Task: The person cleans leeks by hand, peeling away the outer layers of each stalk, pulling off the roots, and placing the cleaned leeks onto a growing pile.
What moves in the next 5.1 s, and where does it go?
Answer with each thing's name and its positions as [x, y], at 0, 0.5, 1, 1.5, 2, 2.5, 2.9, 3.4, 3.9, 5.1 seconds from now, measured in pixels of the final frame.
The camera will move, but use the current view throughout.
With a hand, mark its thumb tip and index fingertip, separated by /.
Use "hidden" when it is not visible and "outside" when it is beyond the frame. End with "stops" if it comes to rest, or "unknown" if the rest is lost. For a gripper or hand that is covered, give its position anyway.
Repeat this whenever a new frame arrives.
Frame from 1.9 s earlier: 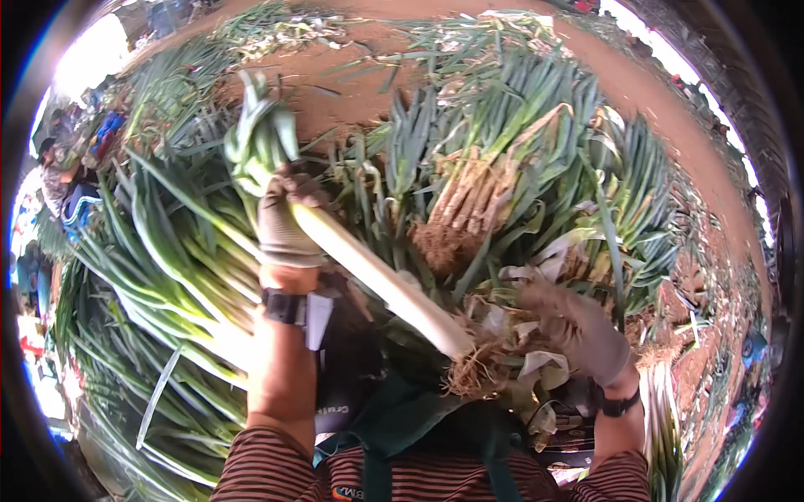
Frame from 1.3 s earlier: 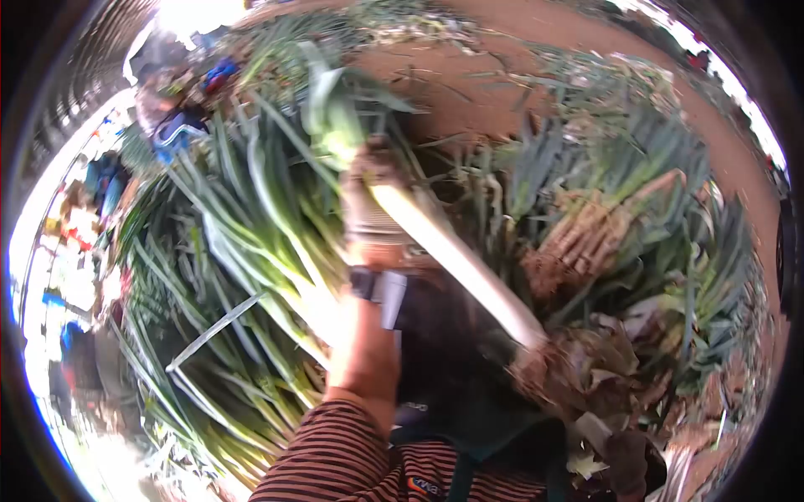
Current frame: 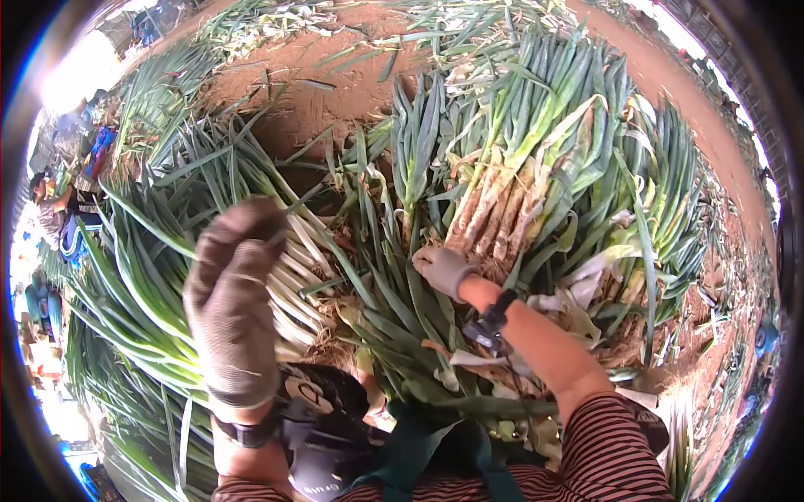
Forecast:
leek with broad blue-green leaves: [410, 201] [402, 190] [436, 181] [514, 170] [425, 224] [378, 232] [360, 236] [341, 250] [396, 248] [564, 215]
left hand: [241, 255]/[250, 217] [271, 224]/[283, 225] [335, 244]/[345, 228] [505, 308]/[488, 319] [421, 260]/[423, 234] [383, 243]/[385, 215] [374, 243]/[375, 220] [317, 233]/[340, 251] [369, 244]/[381, 219] [437, 419]/[431, 406]
right hand: [417, 260]/[415, 261] [392, 233]/[400, 238] [426, 310]/[432, 299] [571, 336]/[558, 287] [489, 329]/[501, 302] [491, 274]/[484, 259] [418, 298]/[433, 287] [489, 417]/[492, 407] [512, 394]/[532, 343] [628, 425]/[593, 382]

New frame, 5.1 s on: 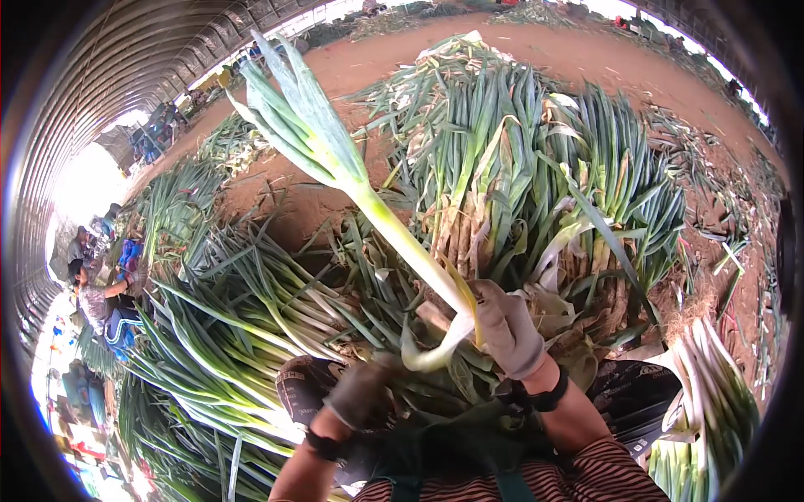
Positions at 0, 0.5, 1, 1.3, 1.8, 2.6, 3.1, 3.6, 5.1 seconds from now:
leek with broad blue-green leaves: [374, 211] [326, 290] [342, 322] [342, 316] [343, 307] [357, 306] [352, 306] [358, 311] [372, 320]
left hand: [392, 365]/[397, 367] [279, 253]/[288, 262] [303, 287]/[309, 297] [310, 283]/[314, 292] [313, 283]/[320, 289] [316, 284]/[327, 288] [317, 285]/[326, 290] [331, 276]/[335, 284] [306, 324]/[335, 288]
right hand: [481, 310]/[465, 299] [433, 388]/[435, 347] [463, 380]/[458, 359] [451, 369]/[457, 361] [534, 417]/[532, 410] [442, 352]/[445, 372] [522, 383]/[544, 365] [441, 404]/[454, 411] [371, 340]/[390, 327]

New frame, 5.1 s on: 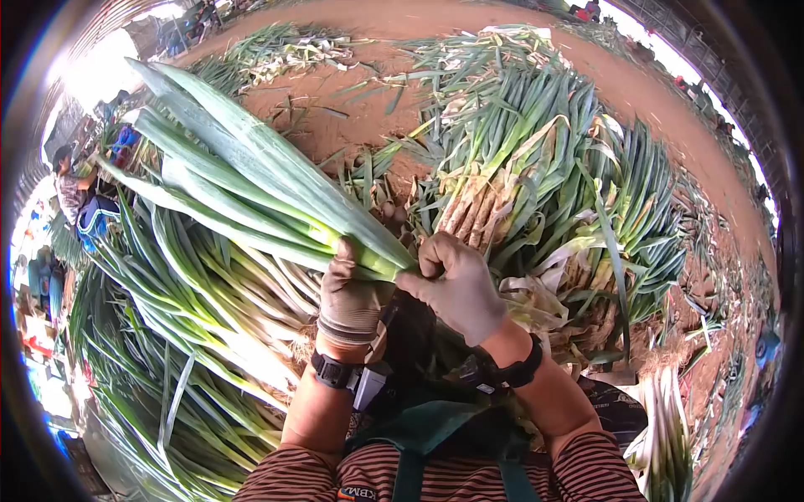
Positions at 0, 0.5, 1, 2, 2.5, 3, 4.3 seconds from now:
leek with broad blue-green leaves: [377, 261] [337, 236] [200, 335] hidden hidden hidden hidden
leek with long slender stalk: hidden hidden hidden [530, 172] [514, 201] [516, 188] [455, 209]
left hand: [341, 241]/[377, 210] [213, 209]/[253, 178] [131, 269]/[136, 268] [403, 194]/[411, 201] [516, 189]/[516, 210] [543, 241]/[537, 232] [495, 275]/[494, 271]
right hand: [401, 280]/[427, 271] [472, 299]/[479, 284] [527, 296]/[531, 288] [518, 196]/[518, 200] [491, 327]/[506, 300] [542, 306]/[539, 285] [537, 334]/[492, 357]

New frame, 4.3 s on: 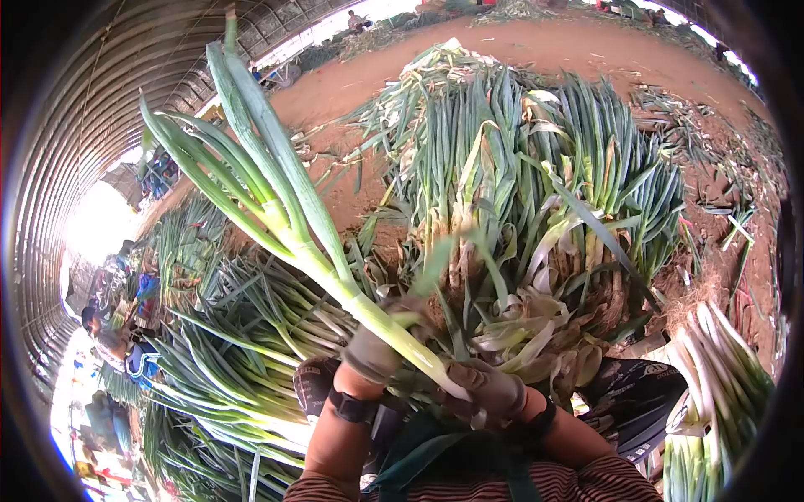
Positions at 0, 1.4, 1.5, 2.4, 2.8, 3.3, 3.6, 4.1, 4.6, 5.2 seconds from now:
leek with long slender stalk: [345, 295] [343, 305] [350, 300] [354, 314] [352, 318] [350, 316] [326, 316] [332, 319] [310, 327] [315, 339]
long narrow leek leaf: hidden hidden hidden hidden [255, 233] [295, 240] [410, 207] [389, 282] stops
left hand: [420, 325]/[422, 320] [274, 284]/[321, 227] [301, 275]/[325, 235] [322, 303]/[345, 272] [312, 304]/[342, 270] [331, 298]/[355, 279] [299, 297]/[313, 284] [297, 300]/[313, 282] [269, 315]/[298, 296] [255, 333]/[308, 333]
right hand: [456, 366]/[435, 394] [460, 357]/[446, 361] [461, 342]/[470, 337] [415, 311]/[407, 305] [389, 318]/[391, 308] [372, 332]/[384, 318] [456, 325]/[471, 312] [395, 340]/[385, 331] [409, 335]/[415, 316] [356, 344]/[356, 338]

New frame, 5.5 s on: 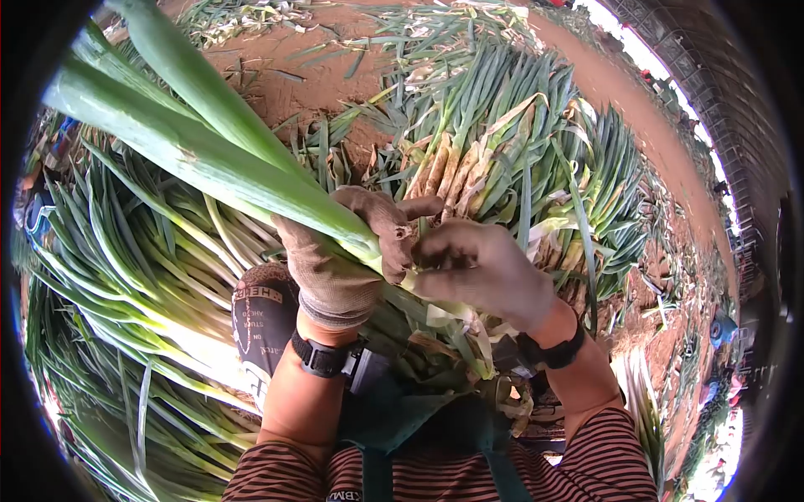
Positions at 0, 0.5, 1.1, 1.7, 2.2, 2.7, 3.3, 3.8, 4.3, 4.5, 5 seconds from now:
leek with long slender stalk: [374, 255] [377, 264] [342, 249] [332, 237] [345, 244] [313, 240] [269, 272] [294, 265] [268, 254] [241, 272] [210, 326]
bent leek leaf with pale sheath: hidden hidden hidden hidden hidden hidden hidden hidden [602, 373] [561, 277] [519, 286]
left hand: [266, 203]/[386, 249] [277, 206]/[383, 256] [211, 178]/[301, 184] [251, 165]/[297, 169] [237, 173]/[301, 173] [207, 182]/[260, 173] [169, 178]/[204, 180] [217, 200]/[243, 201] [182, 218]/[215, 213] [127, 252]/[164, 252] [149, 327]/[153, 308]
right hand: [425, 281]/[423, 263] [476, 291]/[482, 288] [474, 307]/[480, 250] [550, 268]/[543, 253] [431, 302]/[438, 281] [452, 357]/[451, 350] [464, 376]/[443, 403] [537, 393]/[505, 397] [622, 354]/[616, 325] [534, 337]/[552, 300] [395, 293]/[402, 282]

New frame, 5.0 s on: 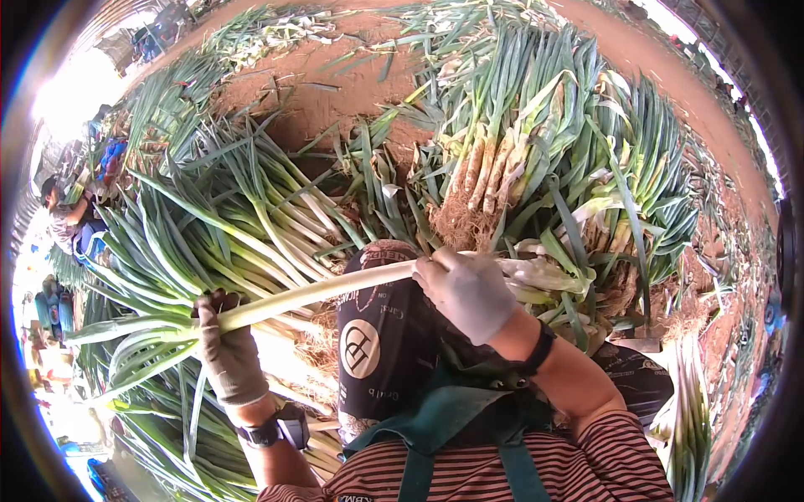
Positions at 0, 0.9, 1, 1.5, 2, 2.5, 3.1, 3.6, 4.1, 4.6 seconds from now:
leek with long slender stalk: [251, 312] [258, 356] [256, 360] [265, 377] [253, 351] [265, 351] [267, 368] [269, 377] [206, 288] hidden
left hand: [199, 315]/[204, 301] [247, 394]/[225, 370] [251, 403]/[227, 378] [258, 418]/[235, 403] [229, 380]/[215, 342] [263, 359]/[249, 338] [264, 369]/[236, 379] [264, 397]/[238, 395] [149, 292]/[154, 269] [214, 183]/[218, 168]
right hand: [425, 279]/[430, 269] [417, 283]/[421, 282] [416, 280]/[421, 278] [515, 233]/[524, 231] [424, 296]/[424, 286] [454, 289]/[454, 280] [421, 312]/[418, 298] [467, 245]/[475, 241] [502, 255]/[509, 253] [496, 227]/[504, 223]

